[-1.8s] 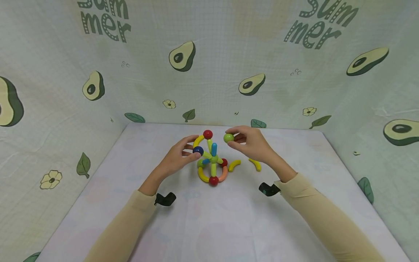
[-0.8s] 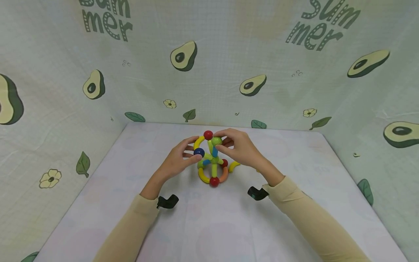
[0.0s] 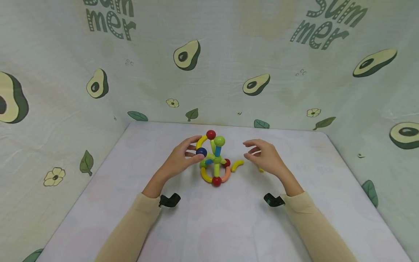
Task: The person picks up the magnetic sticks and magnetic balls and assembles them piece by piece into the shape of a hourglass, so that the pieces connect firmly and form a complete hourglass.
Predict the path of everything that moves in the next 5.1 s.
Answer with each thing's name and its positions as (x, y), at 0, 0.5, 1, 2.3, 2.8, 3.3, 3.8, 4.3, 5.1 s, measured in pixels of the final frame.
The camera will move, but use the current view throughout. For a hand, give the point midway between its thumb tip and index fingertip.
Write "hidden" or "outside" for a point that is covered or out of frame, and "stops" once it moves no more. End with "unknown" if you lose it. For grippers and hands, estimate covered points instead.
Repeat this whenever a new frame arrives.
green magnetic ball: (219, 141) (219, 141) (219, 141) (219, 141) (219, 141) (222, 142) (230, 144) (233, 146) (236, 146)
curved yellow magnetic stick: (261, 169) (261, 169) (258, 163) (242, 133) (224, 125) (223, 126) (228, 131) (225, 135) (227, 136)
right hand: (246, 150) (260, 159) (260, 163) (241, 132) (222, 123) (220, 125) (226, 129) (225, 134) (232, 144)

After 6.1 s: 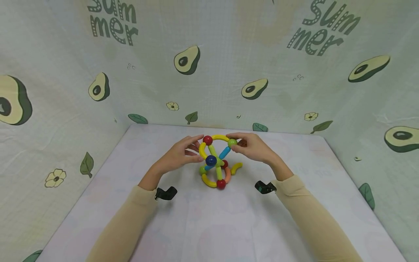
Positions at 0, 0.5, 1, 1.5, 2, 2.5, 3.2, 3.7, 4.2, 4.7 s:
curved yellow magnetic stick: (236, 167) (236, 167) (236, 167) (236, 167) (236, 167) (238, 169) (244, 150) (243, 143) (241, 146) (238, 147)
left hand: (204, 148) (208, 149) (211, 149) (211, 149) (211, 149) (211, 150) (212, 149) (214, 148) stops
right hand: (230, 143) (227, 142) (226, 142) (238, 147) (238, 166) (237, 171) (244, 152) (242, 143) (240, 142) (237, 141)

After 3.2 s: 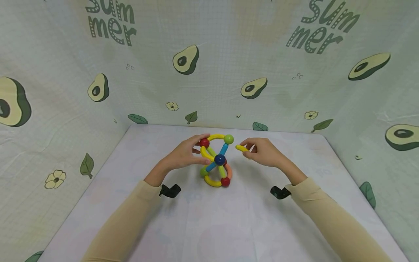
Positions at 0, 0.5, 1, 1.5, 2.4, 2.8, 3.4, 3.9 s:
right hand: (244, 152) (241, 143) (239, 142) (237, 141) (238, 142) (238, 143) stops

